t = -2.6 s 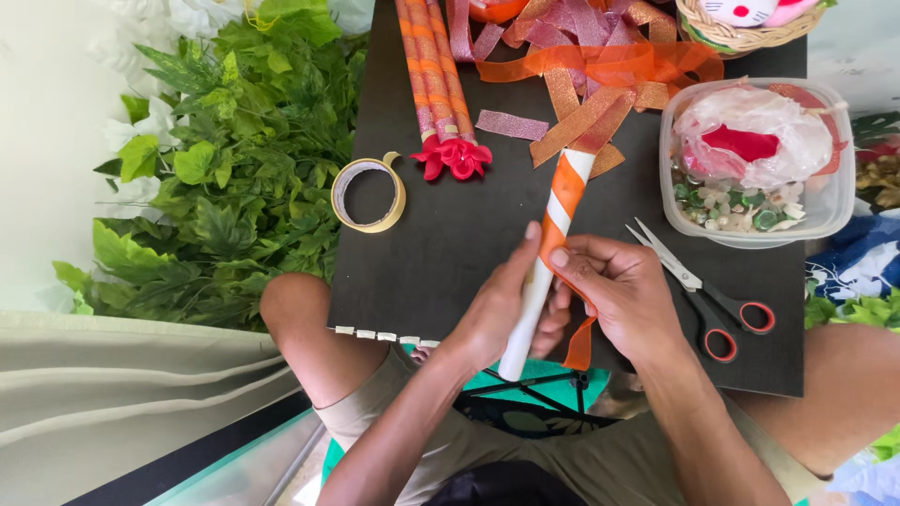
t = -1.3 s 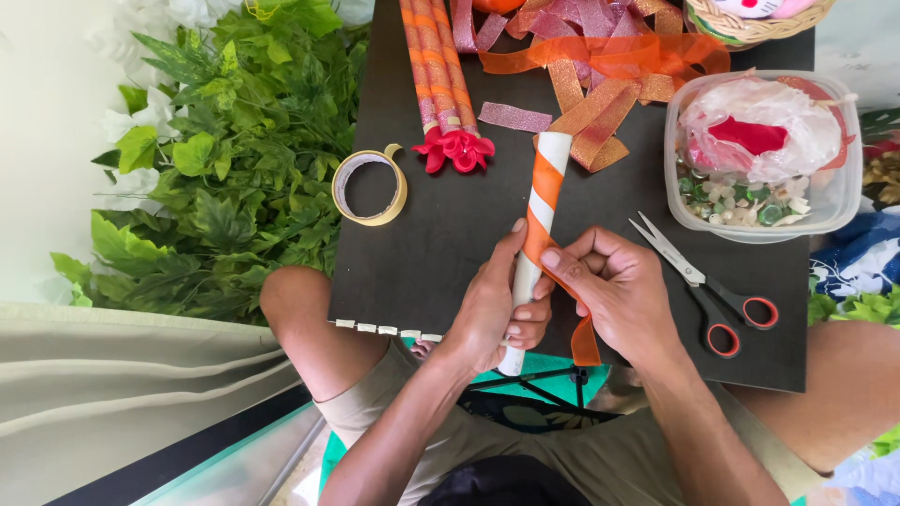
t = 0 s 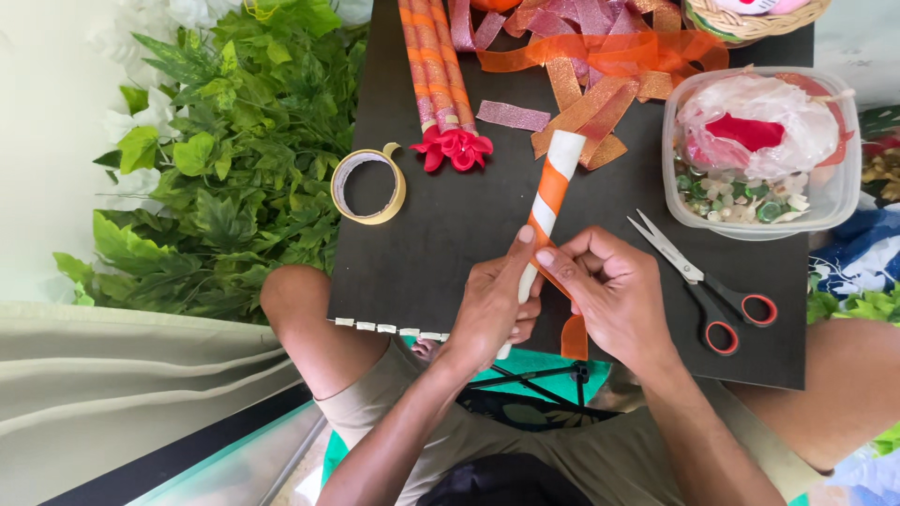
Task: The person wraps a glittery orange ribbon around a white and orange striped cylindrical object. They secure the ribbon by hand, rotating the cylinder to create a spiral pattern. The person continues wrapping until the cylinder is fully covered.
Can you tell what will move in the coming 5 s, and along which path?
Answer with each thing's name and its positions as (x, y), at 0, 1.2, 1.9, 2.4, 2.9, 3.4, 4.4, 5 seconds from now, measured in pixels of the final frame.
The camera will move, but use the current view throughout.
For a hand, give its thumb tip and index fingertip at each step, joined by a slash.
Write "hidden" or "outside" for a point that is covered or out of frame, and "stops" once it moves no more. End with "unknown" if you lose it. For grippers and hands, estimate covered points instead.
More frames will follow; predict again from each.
white paper tube: (536, 245) (537, 251) (530, 238) (531, 238) (535, 237) (548, 227) (538, 220) (557, 215)
left hand: (532, 225)/(538, 291) (527, 219)/(532, 300) (515, 227)/(534, 292) (510, 226)/(530, 293) (515, 208)/(553, 276) (530, 242)/(545, 296) (518, 222)/(539, 281) (531, 222)/(558, 282)
right hand: (542, 256)/(546, 266) (540, 264)/(531, 261) (539, 264)/(544, 271) (539, 268)/(549, 277) (534, 267)/(527, 259) (540, 258)/(537, 251) (534, 259)/(542, 268) (537, 253)/(533, 252)

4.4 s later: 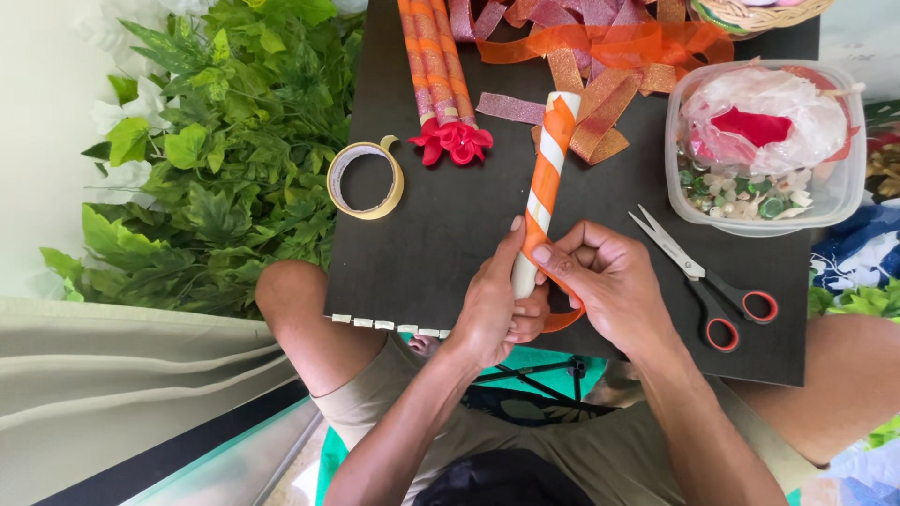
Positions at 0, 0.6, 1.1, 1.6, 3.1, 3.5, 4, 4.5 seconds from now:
white paper tube: (539, 215) (558, 210) (549, 206) (542, 203) (554, 207) (533, 202) (536, 203) (542, 205)
glittery orange ribbon: (536, 239) (548, 235) (542, 235) (535, 232) (554, 208) (529, 230) (529, 238) (540, 218)
left hand: (518, 217)/(540, 277) (531, 217)/(558, 278) (523, 220)/(537, 284) (517, 211)/(531, 282) (528, 227)/(540, 292) (512, 208)/(528, 276) (507, 206)/(523, 287) (577, 260)/(540, 220)
right hand: (534, 255)/(542, 264) (538, 249)/(534, 247) (535, 257)/(542, 269) (531, 255)/(536, 267) (531, 261)/(531, 257) (527, 258)/(532, 262) (527, 261)/(518, 252) (545, 265)/(544, 278)

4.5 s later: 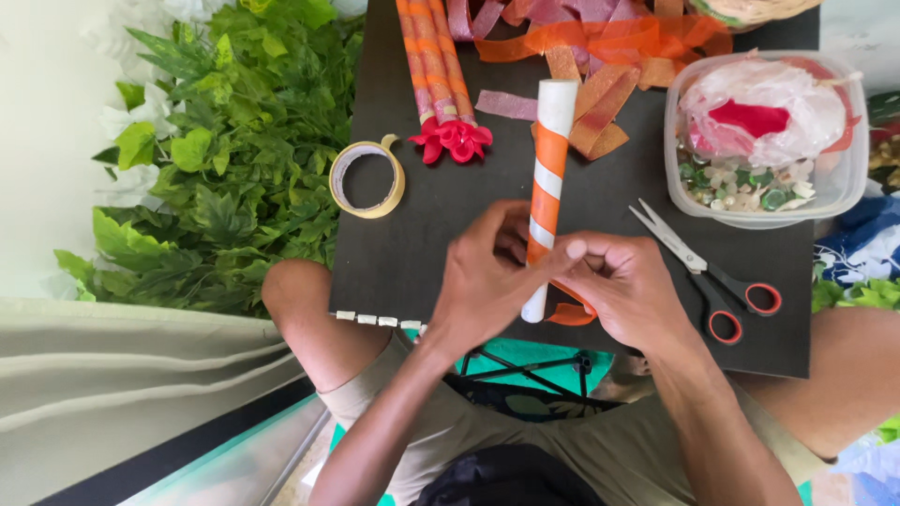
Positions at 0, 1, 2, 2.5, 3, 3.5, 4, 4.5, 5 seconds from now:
white paper tube: (546, 201) (514, 223) (508, 230) (509, 235) (507, 221) (499, 254) (494, 260) stops
glittery orange ribbon: (544, 214) (516, 225) (511, 236) (512, 242) (517, 232) (520, 258) (517, 264) stops
left hand: (581, 255)/(544, 216) (538, 247)/(532, 253) (530, 251)/(537, 253) (526, 260)/(540, 253) (518, 257)/(478, 218) (549, 290)/(508, 271) (540, 280)/(496, 277) (539, 285)/(514, 279) (554, 302)/(533, 261)
right hand: (550, 261)/(548, 274) (532, 281)/(547, 290) (539, 291)/(550, 294) (535, 296)/(535, 316) (546, 272)/(557, 287) (546, 276)/(584, 283) (556, 268)/(607, 270) (562, 258)/(580, 270) (558, 255)/(577, 265)

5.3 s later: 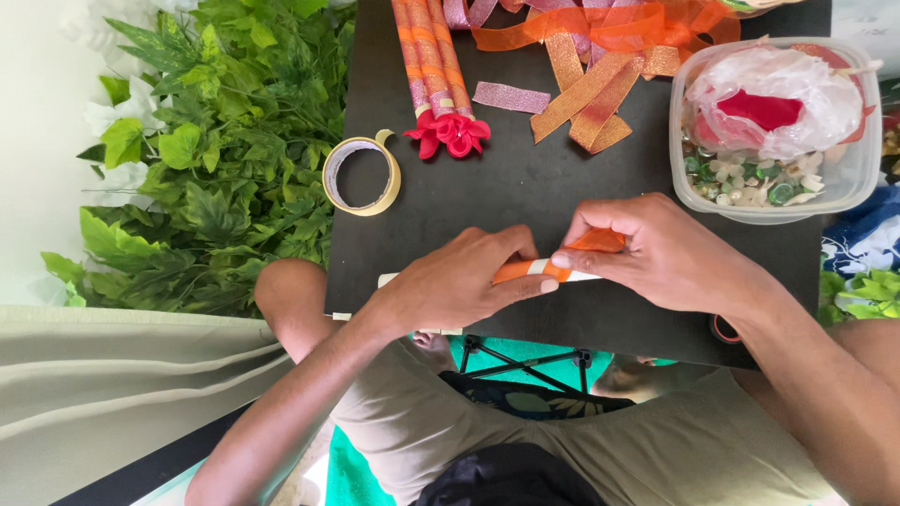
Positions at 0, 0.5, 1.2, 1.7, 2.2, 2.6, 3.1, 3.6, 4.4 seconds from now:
white paper tube: (494, 274) (489, 266) (485, 266) (489, 271) (487, 274) (480, 272) (481, 272) (485, 279) (471, 270)
left hand: (555, 282)/(521, 280) (547, 272)/(492, 278) (548, 276)/(508, 280) (553, 287)/(514, 289) (565, 274)/(512, 300) (552, 286)/(508, 293) (549, 287)/(538, 286) (568, 295)/(540, 292) (562, 294)/(529, 298)
right hand: (557, 266)/(577, 272) (561, 272)/(562, 260) (566, 255)/(575, 262) (560, 258)/(578, 269) (562, 265)/(575, 268) (572, 279)/(582, 274) (569, 266)/(586, 274) (566, 268)/(582, 277) (579, 280)/(569, 283)

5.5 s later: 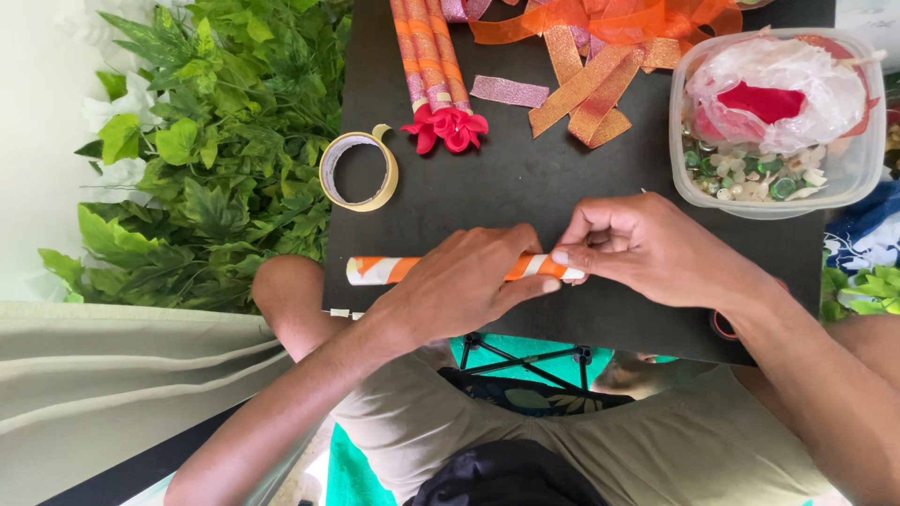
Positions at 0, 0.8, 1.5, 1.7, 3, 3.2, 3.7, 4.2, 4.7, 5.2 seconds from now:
white paper tube: (467, 270) (456, 268) (454, 267) (456, 269) (420, 269) (397, 274) (386, 274) (378, 280) (389, 282) (400, 293)
glittery orange ribbon: (516, 267) (512, 264) (515, 267) (518, 270) (474, 267) (452, 270) (440, 268) (431, 274) (445, 276) (458, 290)
small piece of masking tape: (448, 326) (448, 326) (448, 326) (448, 326) (448, 326) (448, 326) (448, 326) (447, 328) (495, 325) (495, 298)
left hand: (558, 282)/(519, 273) (553, 272)/(487, 276) (543, 275)/(504, 281) (545, 286)/(527, 281) (506, 277)/(437, 271) (484, 273)/(415, 266) (470, 270)/(407, 269) (459, 276)/(406, 298) (475, 282)/(413, 284) (492, 294)/(428, 291)
right hand: (559, 259)/(569, 272) (558, 265)/(559, 266) (554, 273)/(544, 242) (553, 277)/(540, 244) (518, 262)/(509, 232) (570, 267)/(569, 262) (468, 335)/(468, 335) (463, 325)/(467, 333) (521, 324)/(527, 329) (512, 298)/(519, 299)

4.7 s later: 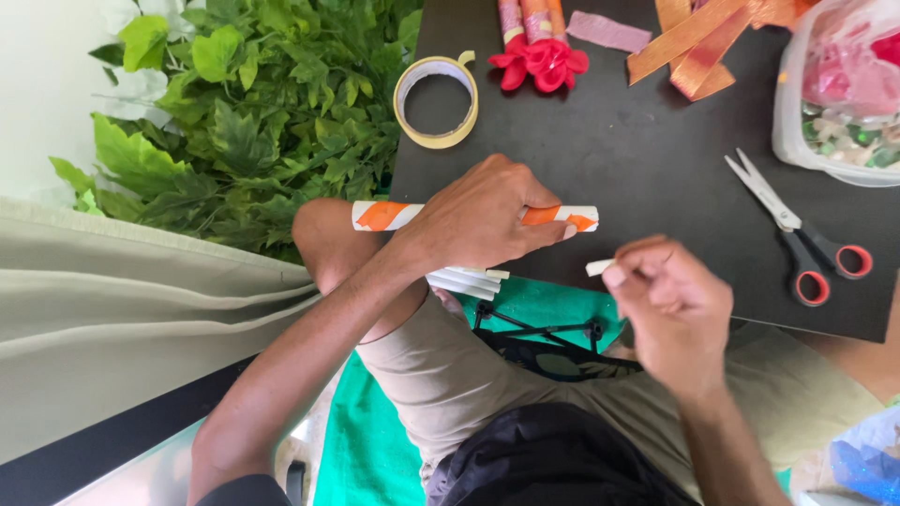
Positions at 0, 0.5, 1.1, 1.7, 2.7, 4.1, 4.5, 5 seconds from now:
white paper tube: (475, 218) (491, 229) (498, 231) (504, 233) (511, 231) (523, 236) (526, 241) (522, 229)
glittery orange ribbon: (540, 215) (557, 230) (564, 235) (570, 239) (574, 232) (589, 240) (590, 237) (601, 234)
small piece of masking tape: (599, 267) (611, 237) (614, 240) (622, 238) (634, 229) (651, 233) stops
left hand: (569, 225)/(506, 220) (590, 237)/(527, 227) (591, 248)/(534, 251) (599, 252)/(538, 251) (603, 246)/(548, 252) (626, 251)/(578, 264) (623, 253)/(570, 263) (617, 248)/(598, 243)
right hand: (610, 273)/(617, 279) (606, 245)/(614, 245) (606, 253)/(613, 245) (605, 255)/(627, 205) (615, 252)/(605, 228) (632, 245)/(624, 246) (634, 256)/(621, 242) (636, 233)/(625, 233)

